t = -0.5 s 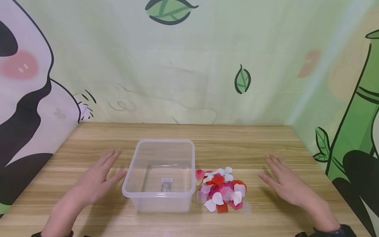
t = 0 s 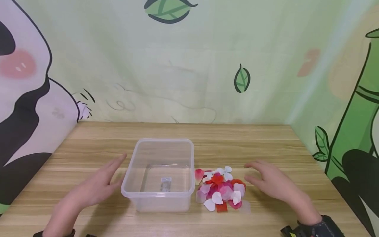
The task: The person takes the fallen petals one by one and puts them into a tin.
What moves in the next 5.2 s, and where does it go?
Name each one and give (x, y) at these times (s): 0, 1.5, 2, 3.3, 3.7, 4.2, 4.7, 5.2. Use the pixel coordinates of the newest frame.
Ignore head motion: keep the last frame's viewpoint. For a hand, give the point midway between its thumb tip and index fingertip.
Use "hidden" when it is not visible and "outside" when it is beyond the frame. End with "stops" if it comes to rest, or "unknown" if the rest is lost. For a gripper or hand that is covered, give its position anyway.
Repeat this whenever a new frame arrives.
clear plastic container: (160, 174) (160, 175) (161, 174) (164, 175) (164, 174) (166, 175) stops
pale pink petal: (239, 188) (238, 189) (238, 185) (237, 173) (235, 170) (225, 165) (211, 165) (195, 171)
left hand: (130, 162) (146, 177) (148, 176) (149, 178) (150, 178) (151, 179) stops
right hand: (237, 167) (230, 183) (232, 178) (233, 168) (229, 165) (222, 161) (211, 161) (197, 169)

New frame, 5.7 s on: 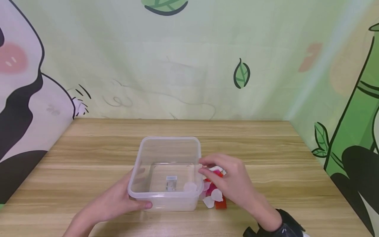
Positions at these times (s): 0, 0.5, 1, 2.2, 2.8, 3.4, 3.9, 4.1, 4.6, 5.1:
red petal: (217, 176) (217, 176) (217, 176) (216, 179) (214, 165) (202, 165) (190, 176) (190, 176) (187, 203) (187, 203)
right hand: (196, 164) (209, 158) (212, 169) (213, 173) (211, 163) (200, 162) (190, 172) (190, 171) (200, 163) (213, 174)

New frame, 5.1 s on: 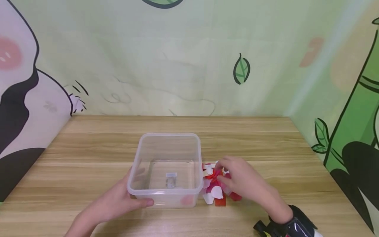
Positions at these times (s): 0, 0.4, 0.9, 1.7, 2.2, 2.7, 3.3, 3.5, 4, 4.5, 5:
light pink petal: hidden (227, 186) (228, 186) (226, 181) (223, 169) (216, 159) (200, 162) (193, 166) (188, 196) hidden hidden
right hand: (213, 171) (220, 177) (223, 177) (223, 173) (221, 164) (217, 156) (201, 161) (195, 163) (197, 161) (207, 165) (214, 176)

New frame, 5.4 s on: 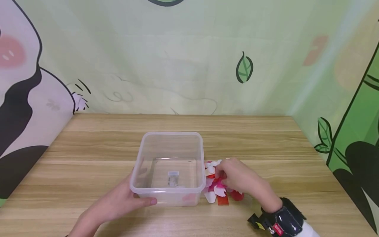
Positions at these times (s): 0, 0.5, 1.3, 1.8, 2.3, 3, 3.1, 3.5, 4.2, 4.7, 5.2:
bright pink petal: (220, 181) (219, 180) (215, 164) (208, 157) (198, 165) (183, 180) stops
right hand: (216, 176) (216, 173) (212, 158) (206, 153) (198, 161) (200, 158) (203, 155) (213, 158) (225, 163) (225, 166) (224, 161)

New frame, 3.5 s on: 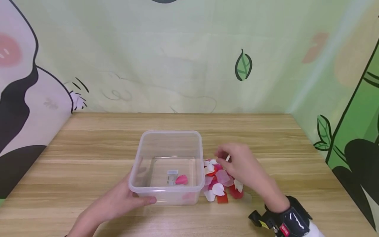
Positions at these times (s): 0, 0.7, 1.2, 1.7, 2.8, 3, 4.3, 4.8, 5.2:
dark pink petal: hidden (230, 170) (230, 170) (228, 165) (214, 151) (208, 152) (190, 195) hidden hidden
right hand: (211, 157) (224, 162) (224, 164) (223, 160) (213, 149) (208, 150) (197, 161) (210, 165) (214, 176)

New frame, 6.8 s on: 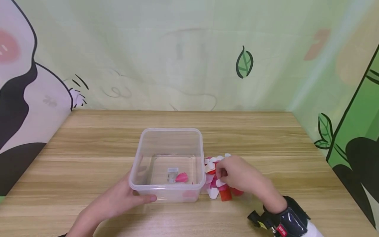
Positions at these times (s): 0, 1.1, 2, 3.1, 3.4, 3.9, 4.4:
white petal: (220, 182) (202, 156) (186, 182) stops
right hand: (217, 173) (204, 155) (196, 163) (219, 180) stops

